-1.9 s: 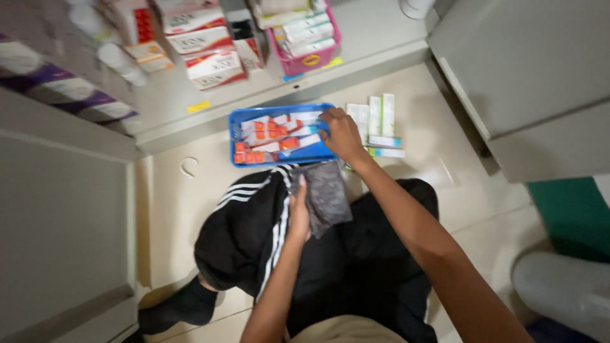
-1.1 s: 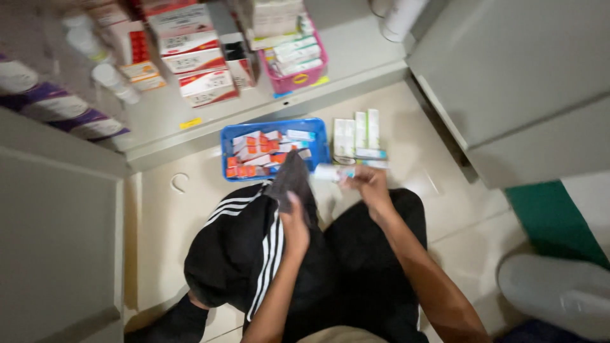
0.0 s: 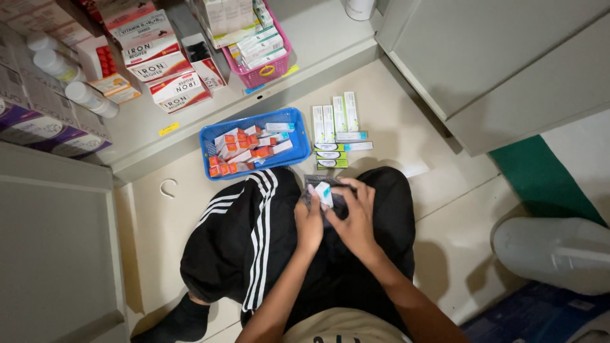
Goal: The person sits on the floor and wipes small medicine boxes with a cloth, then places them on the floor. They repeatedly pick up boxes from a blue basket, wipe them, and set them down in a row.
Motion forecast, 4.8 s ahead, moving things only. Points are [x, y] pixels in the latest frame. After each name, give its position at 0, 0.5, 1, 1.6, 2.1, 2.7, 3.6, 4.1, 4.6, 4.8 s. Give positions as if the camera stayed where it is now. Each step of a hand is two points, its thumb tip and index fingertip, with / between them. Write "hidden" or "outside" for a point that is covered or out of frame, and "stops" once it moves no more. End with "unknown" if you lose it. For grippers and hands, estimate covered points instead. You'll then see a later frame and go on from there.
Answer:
gray cloth: [319, 188] [321, 182] [300, 205] [302, 199] [301, 194] [278, 189] [313, 187] [315, 206] [295, 200] [295, 202]
white box with blue end: [324, 194] [330, 187] [354, 147] [357, 143] stops
white box with blue end: [279, 127] [279, 127] [279, 127] [279, 127] [267, 120] [303, 152] [351, 207] [349, 177] [364, 158] [359, 159]
left hand: [316, 193]/[324, 197] [321, 200]/[311, 187] [275, 200]/[285, 202] [275, 194]/[280, 199] [268, 194]/[277, 194] [249, 190]/[258, 191] [348, 211]/[349, 183] [302, 174]/[311, 181] [277, 181]/[277, 182] [275, 182]/[274, 182]
right hand: [323, 209]/[330, 191] [339, 196]/[333, 178] [364, 151]/[356, 145] [358, 139]/[363, 129] [273, 128]/[264, 121] [311, 151]/[309, 134] [343, 210]/[351, 204] [364, 183]/[365, 170] [376, 157]/[379, 148] [378, 158]/[382, 145]

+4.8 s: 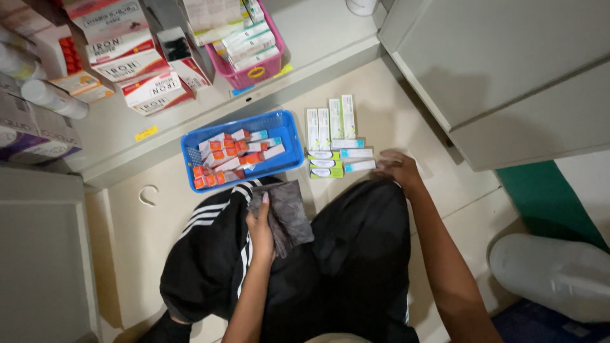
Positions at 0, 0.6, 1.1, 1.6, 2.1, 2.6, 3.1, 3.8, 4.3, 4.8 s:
gray cloth: [287, 215] [286, 214] [289, 209] [289, 210] [290, 206] [287, 204] [264, 201] [315, 194] [307, 185] [303, 214]
white box with blue end: [266, 144] [266, 144] [266, 144] [266, 144] [266, 144] [265, 133] [294, 155] [314, 215] [326, 216] [344, 222]
left hand: [266, 194]/[265, 193] [265, 192]/[260, 193] [269, 193]/[265, 192] [271, 192]/[265, 191] [275, 196]/[265, 192] [273, 193]/[265, 190] [241, 198]/[238, 194] [301, 199]/[305, 185] [317, 205]/[306, 182] [329, 229]/[346, 209]
right hand: [377, 167]/[381, 153] [380, 161]/[386, 156] [362, 165]/[370, 157] [352, 162]/[357, 155] [279, 135]/[274, 127] [276, 144]/[275, 134] [302, 160]/[304, 146] [316, 247]/[315, 214] [333, 234]/[329, 215] [336, 232]/[338, 225]

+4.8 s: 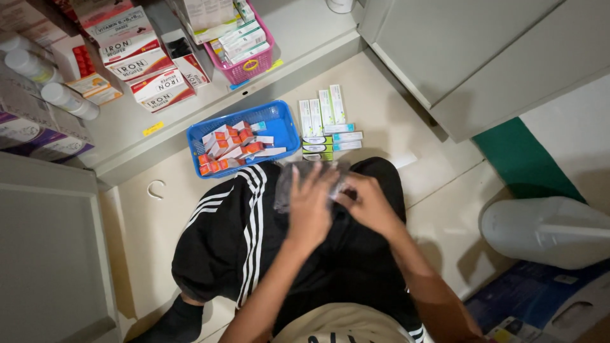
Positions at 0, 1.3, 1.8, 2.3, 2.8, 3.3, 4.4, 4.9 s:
gray cloth: [300, 183] [296, 198] [296, 196] [297, 184] [296, 185] [333, 190] [312, 187] [318, 204]
white box with blue end: [337, 188] [350, 140] [350, 139] [350, 139] [350, 139] [350, 139] [350, 139] hidden
white box with blue end: [256, 126] [256, 126] [256, 126] [256, 126] [279, 130] [347, 189] [320, 199] [347, 134]
left hand: [325, 195]/[338, 175] [272, 176]/[279, 173] [270, 174]/[273, 177] [281, 174]/[280, 172] [265, 175]/[280, 172] [350, 190]/[336, 174] [296, 187]/[291, 187] [288, 193]/[286, 194]
right hand: [331, 198]/[332, 191] [360, 140]/[363, 142] [370, 136]/[373, 128] [269, 125]/[263, 116] [285, 136]/[288, 126] [337, 209]/[339, 206] [326, 211]/[326, 198] [359, 138]/[354, 128]

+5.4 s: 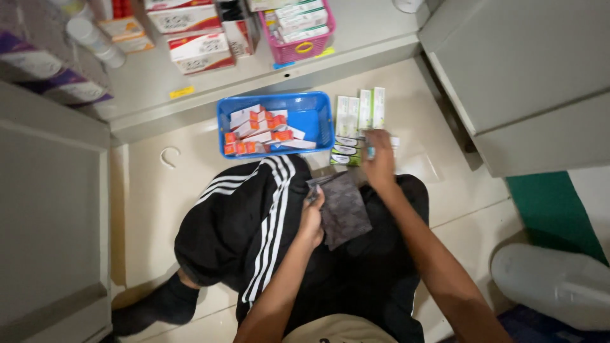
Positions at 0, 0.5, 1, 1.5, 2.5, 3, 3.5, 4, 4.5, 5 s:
gray cloth: [342, 208] [347, 207] [356, 194] [342, 198] [337, 188] [336, 187] [342, 189] [340, 187] [339, 192] [351, 168]
white and orange box: [280, 135] [288, 133] [375, 204] [361, 213] [391, 110] stops
white and orange box: hidden hidden hidden hidden [295, 125] [295, 125] [295, 125] [295, 125] [296, 121] [365, 172]
left hand: [316, 187]/[315, 188] [320, 181]/[322, 186] [376, 204]/[367, 175] [358, 188]/[351, 189] [313, 157]/[327, 164] [317, 156]/[325, 159] [323, 155]/[331, 160] [349, 157]/[335, 163] [336, 163]/[334, 164] [371, 168]/[356, 160]
right hand: [364, 149]/[362, 133] [302, 141]/[299, 128] [365, 209]/[365, 213] [376, 221]/[377, 210] [392, 124]/[394, 121] [368, 113]/[379, 113] [343, 117]/[359, 124] [360, 135]/[365, 130] [303, 129]/[309, 123] [351, 191]/[358, 180]

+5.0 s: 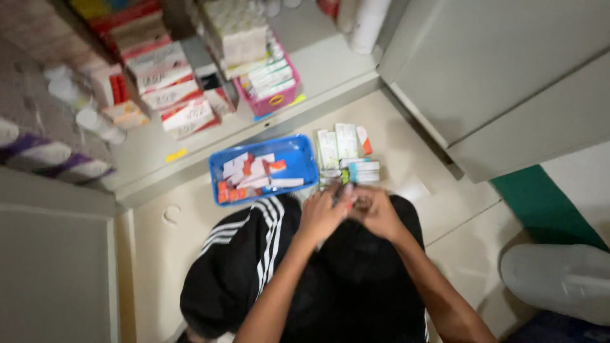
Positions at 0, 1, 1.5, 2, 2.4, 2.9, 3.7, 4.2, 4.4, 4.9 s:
gray cloth: [335, 195] [344, 210] [322, 211] [324, 205] [327, 205] [327, 205] [330, 205] [333, 214] [317, 234] [312, 230]
white and orange box: [349, 196] [352, 221] [383, 166] [374, 133] [368, 136] stops
white and orange box: [274, 168] [274, 168] [274, 168] [274, 168] [274, 168] [274, 168] [274, 168] [274, 168] [274, 168] [285, 160]
left hand: [352, 191]/[340, 187] [348, 206]/[350, 196] [310, 208]/[314, 210] [309, 194]/[317, 199] [312, 193]/[319, 196] [312, 192]/[318, 195] [320, 188]/[322, 196] [303, 196]/[319, 194] [282, 222]/[306, 215] [286, 224]/[302, 214]
right hand: [340, 216]/[344, 205] [346, 228]/[343, 215] [389, 170]/[391, 165] [374, 138]/[380, 139] [375, 128]/[371, 119] [370, 129]/[359, 120] [382, 170]/[377, 165] [381, 172]/[376, 167] [324, 161]/[321, 154] [296, 163]/[293, 148]

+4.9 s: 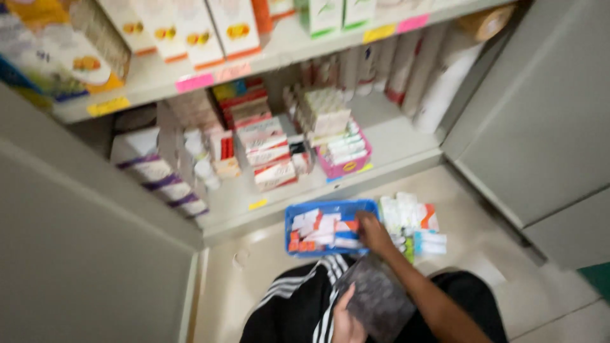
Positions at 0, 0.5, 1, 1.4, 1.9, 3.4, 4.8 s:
gray cloth: [377, 297] [406, 261] [394, 263] [427, 217] [364, 227] [353, 239] [386, 246]
white and orange box: [349, 226] [418, 267] [421, 273] [438, 236] [420, 219] [426, 256] [426, 256]
white and orange box: [347, 244] [347, 244] [347, 244] [347, 244] hidden hidden [401, 251]
left hand: [352, 287]/[367, 280] [412, 278]/[403, 245] [421, 258]/[407, 257] [436, 235]/[420, 199] [353, 204]/[353, 203] [352, 234]/[345, 237] [400, 254]/[385, 239]
right hand: [359, 230]/[356, 216] [416, 277]/[417, 257] [450, 284]/[450, 266] [434, 263]/[445, 250] [424, 234]/[433, 223] [447, 267]/[444, 250] [390, 262]/[389, 253]

